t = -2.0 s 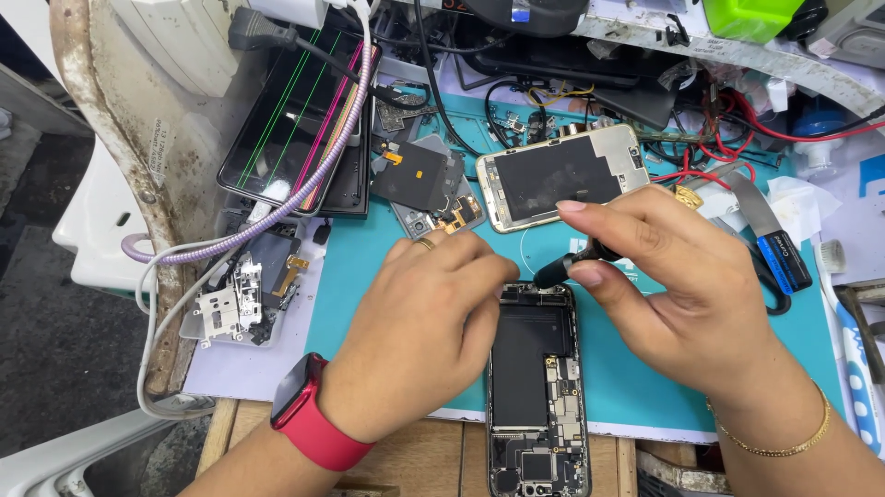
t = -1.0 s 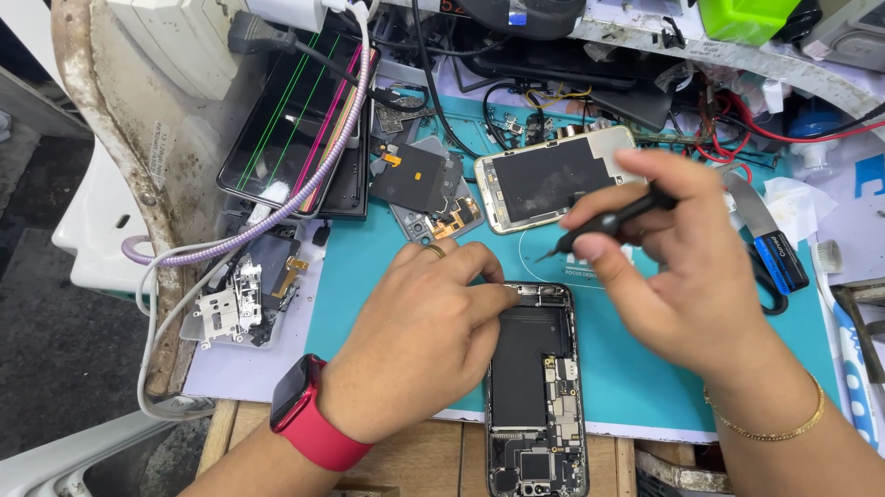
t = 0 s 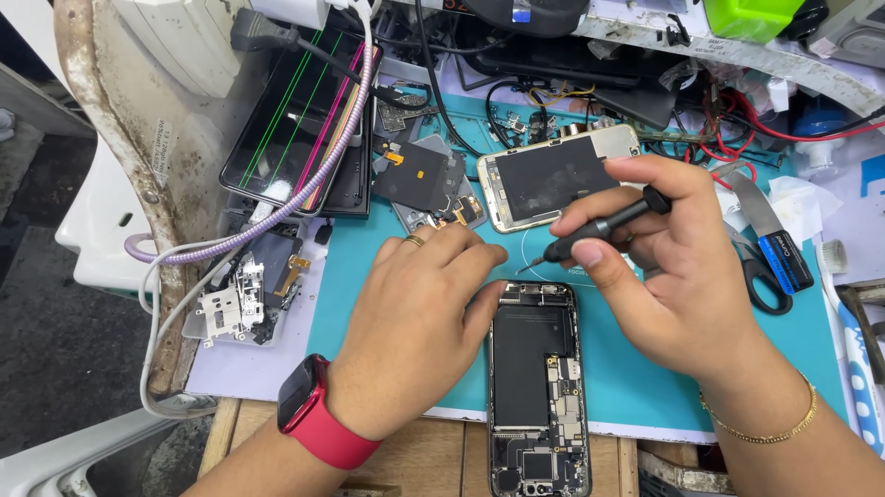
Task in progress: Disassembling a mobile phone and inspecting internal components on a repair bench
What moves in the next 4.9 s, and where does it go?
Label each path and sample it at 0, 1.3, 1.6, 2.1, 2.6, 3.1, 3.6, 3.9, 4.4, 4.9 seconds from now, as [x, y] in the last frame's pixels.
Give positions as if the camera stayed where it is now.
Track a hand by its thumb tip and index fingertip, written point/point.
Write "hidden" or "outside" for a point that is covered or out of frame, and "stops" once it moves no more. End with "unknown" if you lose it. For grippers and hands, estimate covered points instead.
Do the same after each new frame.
black precision screwdriver: [599, 231] [613, 236] [610, 236] [619, 240] [596, 251] [583, 261] stops
left hand: [500, 287]/[503, 266] [512, 282]/[506, 290] [514, 283]/[506, 293] [499, 274]/[491, 284] [494, 266]/[493, 275] [492, 267]/[492, 279] [491, 268]/[492, 280] [492, 269]/[492, 283] [500, 270]/[493, 280] [504, 281]/[505, 282]
right hand: [582, 249]/[614, 178] [595, 252]/[641, 180] [593, 254]/[639, 182] [601, 254]/[630, 178] [578, 266]/[584, 194] [583, 284]/[566, 209] [573, 290]/[572, 215] [580, 283]/[568, 216] [593, 266]/[570, 209] [565, 288]/[562, 202]

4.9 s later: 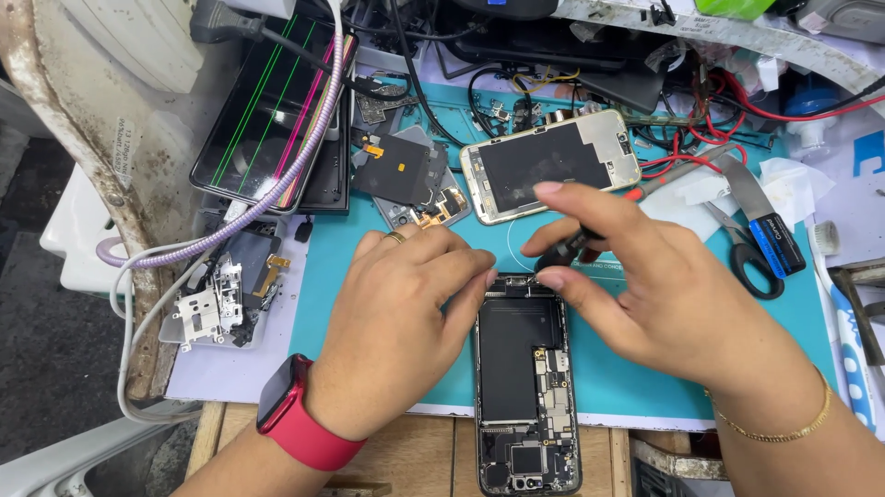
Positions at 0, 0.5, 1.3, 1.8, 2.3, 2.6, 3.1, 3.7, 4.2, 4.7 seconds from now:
black precision screwdriver: [568, 250] [600, 234] [593, 240] [594, 241] [617, 225] [610, 231] [596, 235] [589, 253] stops
left hand: [487, 275]/[489, 276] [496, 281]/[489, 287] [504, 283]/[493, 286] [508, 285]/[494, 287] [478, 305]/[524, 266] [492, 320]/[534, 285] [496, 323]/[536, 285] [463, 267]/[495, 228] [499, 308]/[529, 268] [510, 319]/[532, 285]
right hand: [549, 280]/[543, 192] [586, 249]/[630, 179] [582, 258]/[623, 192] [583, 259]/[621, 190] [604, 236]/[614, 158] [588, 247]/[590, 174] [579, 250]/[575, 182] [584, 272]/[568, 218] [590, 273]/[565, 233] [579, 274]/[563, 232]

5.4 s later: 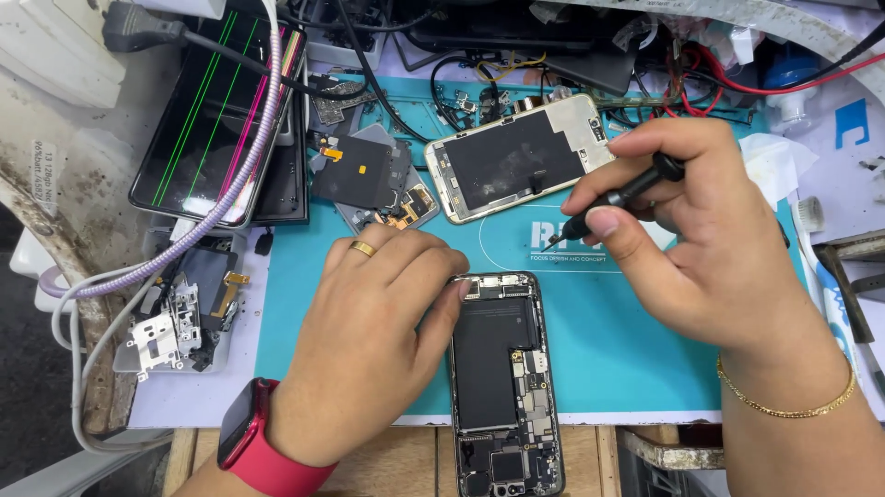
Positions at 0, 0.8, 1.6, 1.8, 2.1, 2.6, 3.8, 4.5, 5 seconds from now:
black precision screwdriver: [614, 202] [589, 240] [589, 243] [588, 243] [591, 242] [586, 245] [575, 243] [567, 257] [567, 250]
left hand: [456, 281]/[457, 284] [487, 304]/[480, 299] [483, 299]/[472, 306] [483, 302]/[472, 306] [480, 299]/[472, 308] [480, 297]/[470, 305] [429, 277]/[460, 250] stops
right hand: [600, 215]/[623, 155] [590, 258]/[612, 212] [589, 262]/[613, 212] [588, 261]/[612, 214] [592, 260]/[621, 211] [587, 263]/[608, 220] [565, 261]/[558, 195] [566, 277]/[542, 229] [565, 275]/[549, 218]

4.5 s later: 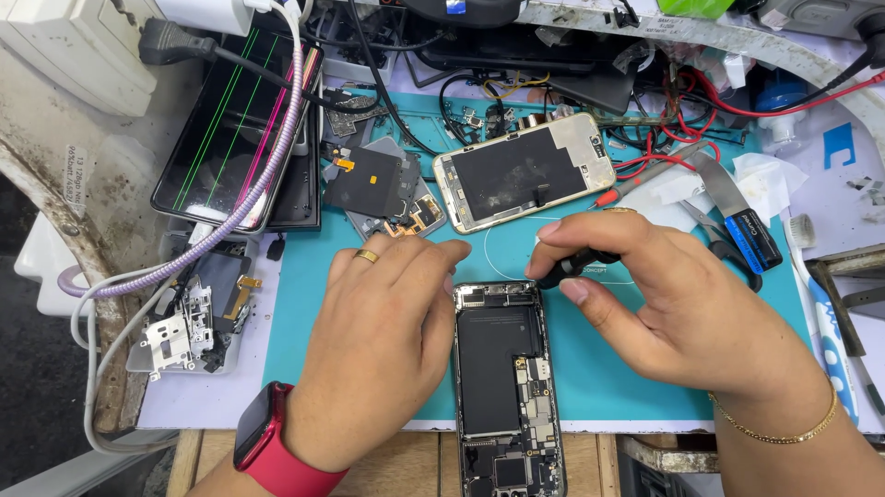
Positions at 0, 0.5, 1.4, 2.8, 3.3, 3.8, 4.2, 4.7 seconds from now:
black precision screwdriver: [571, 265] [571, 258] [607, 212] [585, 256] [583, 256] [585, 242] stops
left hand: [440, 282]/[467, 256] [439, 285]/[466, 258] [496, 337]/[506, 307] [486, 301]/[471, 310] [488, 302]/[470, 312] [456, 306]/[469, 301] [469, 311]/[477, 301] [465, 311]/[474, 307]
right hand: [570, 284]/[548, 237] [569, 282]/[554, 227] [598, 225]/[616, 169] [596, 270]/[615, 233] [593, 269]/[613, 234] [581, 250]/[587, 202] stops

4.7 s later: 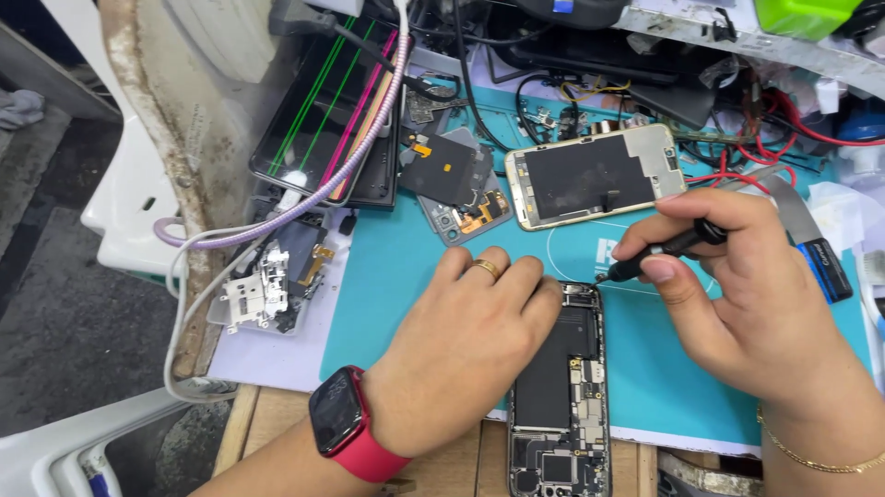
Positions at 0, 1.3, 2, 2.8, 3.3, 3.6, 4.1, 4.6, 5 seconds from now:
black precision screwdriver: [660, 251] [648, 260] [645, 259] [694, 248] [672, 272] [677, 270] [676, 271] [685, 260] [664, 264]
left hand: [529, 306]/[537, 304] [537, 312]/[558, 286] [564, 342]/[579, 296] [567, 323]/[560, 300] [564, 314]/[544, 317] [564, 313]/[546, 316] [561, 311]/[542, 317] [549, 313]/[550, 290] [536, 295]/[548, 284]
right hand: [656, 264]/[669, 215] [656, 277]/[642, 216] [634, 282]/[635, 210] [688, 262]/[706, 202] [670, 289]/[697, 250] [677, 287]/[707, 247] [676, 290]/[703, 251] [678, 274]/[692, 212] [655, 276]/[650, 213]

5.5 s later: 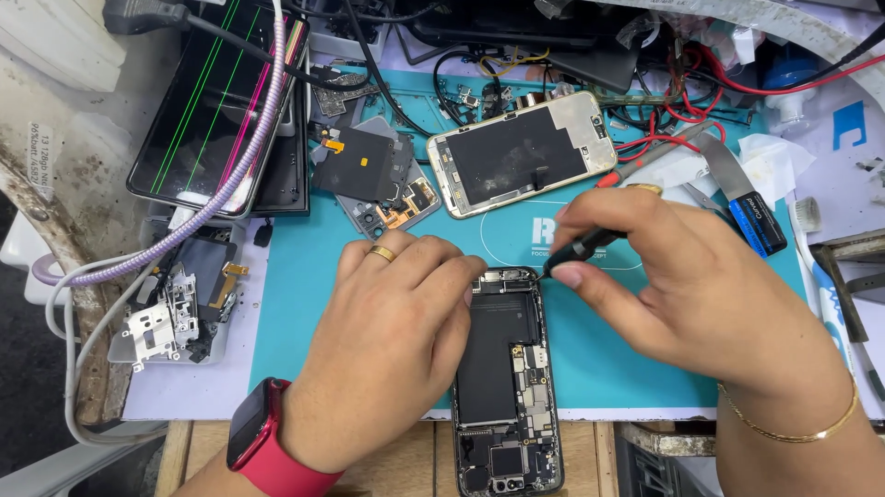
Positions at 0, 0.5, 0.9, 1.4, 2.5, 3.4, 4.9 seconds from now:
black precision screwdriver: [581, 248] [579, 246] [580, 246] [580, 245] [586, 249] [596, 235] [601, 224]
left hand: [463, 293]/[479, 275] [465, 292]/[477, 276] [467, 292]/[477, 280] [467, 292]/[477, 280] [479, 306]/[490, 290] [500, 309]/[491, 300] [454, 291]/[475, 270]
right hand: [564, 274]/[567, 221] [580, 270]/[567, 217] [579, 268]/[575, 214] [579, 265]/[569, 217] [554, 278]/[573, 224] [593, 248]/[623, 214] [591, 235]/[604, 177]

